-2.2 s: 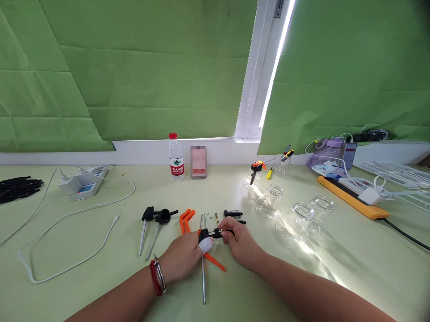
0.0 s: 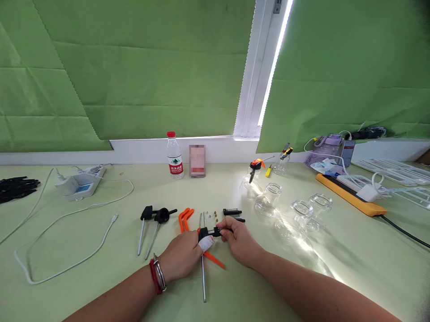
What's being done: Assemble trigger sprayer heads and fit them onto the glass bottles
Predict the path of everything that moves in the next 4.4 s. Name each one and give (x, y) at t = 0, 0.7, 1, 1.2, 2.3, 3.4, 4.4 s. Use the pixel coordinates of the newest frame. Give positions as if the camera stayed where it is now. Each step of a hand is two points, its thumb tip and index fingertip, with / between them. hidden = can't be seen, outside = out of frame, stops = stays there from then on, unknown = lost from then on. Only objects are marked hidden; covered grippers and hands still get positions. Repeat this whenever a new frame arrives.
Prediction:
black sprayer cap with metal spout: (203, 233) (200, 236) (204, 241) (205, 242) (205, 242) (204, 242) (215, 263)
orange trigger lever: (213, 259) (209, 262) (206, 270) (206, 272) (206, 273) (204, 274) (200, 280)
black pump tube with spring: (220, 232) (226, 234) (237, 224) (236, 224) (233, 229) hidden hidden
thin metal piston rod: hidden (212, 234) (214, 241) (215, 243) (215, 243) (214, 242) hidden
left hand: (211, 236)/(198, 250) (210, 239)/(196, 250) (212, 247)/(197, 255) (213, 249)/(198, 256) (212, 250)/(198, 257) (210, 251)/(199, 257) (204, 278)/(207, 271)
right hand: (222, 232)/(218, 231) (227, 232)/(226, 233) (237, 222)/(236, 227) (236, 220)/(237, 228) (231, 230)/(235, 231) (219, 234)/(212, 227) (216, 248)/(217, 247)

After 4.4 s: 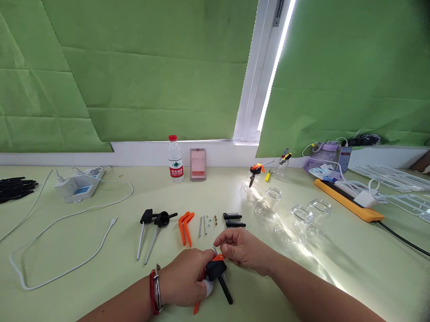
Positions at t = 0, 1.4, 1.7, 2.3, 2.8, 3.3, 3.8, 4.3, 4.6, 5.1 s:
black sprayer cap with metal spout: (216, 268) (210, 288) (210, 285) (210, 270) (228, 232) (234, 227) (217, 254) (136, 206) (137, 214) (138, 214)
orange trigger lever: (202, 286) outside outside (178, 310) (195, 260) (180, 225) (168, 245) stops
left hand: (204, 284)/(208, 276) (200, 319)/(209, 297) (201, 319)/(209, 296) (201, 297)/(208, 279) (212, 256)/(210, 243) (177, 229)/(175, 227) (215, 276)/(222, 237) (142, 203)/(136, 204) (143, 210)/(137, 215) (147, 206)/(141, 213)
right hand: (218, 253)/(218, 252) (216, 246)/(213, 250) (207, 231)/(204, 226) (204, 226)/(208, 233) (229, 230)/(228, 230) (234, 227)/(235, 221) (214, 259)/(212, 248) (237, 183)/(240, 168) (246, 179)/(248, 173) (252, 178)/(251, 172)

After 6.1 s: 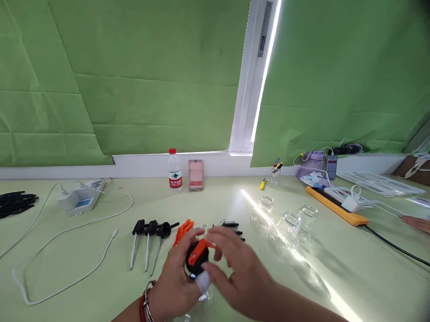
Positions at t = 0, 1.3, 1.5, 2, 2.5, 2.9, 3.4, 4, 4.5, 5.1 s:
black sprayer head with orange trigger: (198, 256) (189, 237) (189, 238) (190, 238) (188, 237) (186, 235) (184, 234) (186, 234) (184, 231) (179, 231)
clear glass bottle: (200, 300) (182, 288) (183, 289) (182, 288) (181, 288) (178, 286) (175, 287) (179, 287) (179, 280) (181, 280)
left hand: (208, 272)/(203, 232) (196, 239)/(197, 238) (197, 237)/(197, 238) (196, 236)/(196, 237) (196, 237)/(196, 237) (193, 231)/(195, 237) (192, 231)/(194, 241) (193, 230)/(195, 236) (187, 227)/(190, 232) (186, 226)/(186, 230)
right hand: (211, 264)/(205, 239) (222, 228)/(223, 237) (222, 226)/(222, 237) (219, 230)/(221, 232) (218, 234)/(221, 232) (221, 233)/(220, 233) (223, 232)/(221, 233) (220, 227)/(223, 238) (222, 233)/(219, 234) (221, 236)/(214, 239)

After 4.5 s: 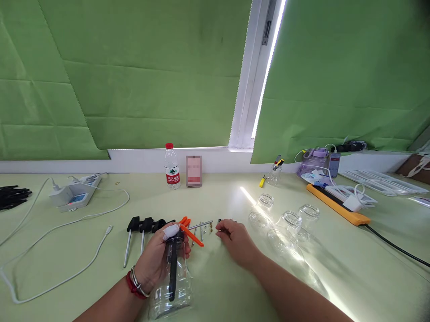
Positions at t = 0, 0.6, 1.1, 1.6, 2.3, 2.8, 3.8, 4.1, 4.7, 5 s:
clear glass bottle: (171, 284) (173, 283) (175, 278) (202, 250) (202, 243) (209, 241) (215, 236) (296, 253) (309, 246) (298, 233)
left hand: (182, 227)/(185, 232) (181, 226)/(181, 230) (180, 226)/(180, 229) (177, 222)/(177, 219) (172, 221)/(178, 236) unknown
right hand: (219, 233)/(215, 233) (218, 235)/(211, 238) (220, 232)/(211, 238) (213, 246)/(207, 239) (216, 270)/(209, 230) (219, 263)/(216, 224) (237, 248)/(216, 245) (279, 260)/(295, 239) (304, 257)/(315, 240) (291, 245)/(302, 230)

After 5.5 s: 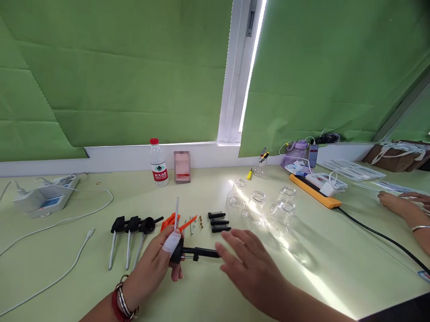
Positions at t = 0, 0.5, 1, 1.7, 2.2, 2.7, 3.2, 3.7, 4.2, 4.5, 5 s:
black sprayer head with orange trigger: (177, 250) (183, 261) (186, 246) (187, 245) (186, 245) (186, 244) stops
left hand: (183, 231)/(185, 243) (190, 276)/(187, 232) (194, 251)/(184, 261) (196, 249)/(186, 260) (195, 249)/(191, 259) (193, 248)/(190, 259) (192, 247)/(186, 257) (192, 245)/(184, 257) stops
right hand: (232, 261)/(219, 244) (209, 256)/(223, 271) (209, 242)/(206, 245) (207, 243)/(202, 242) (207, 242)/(203, 240) stops

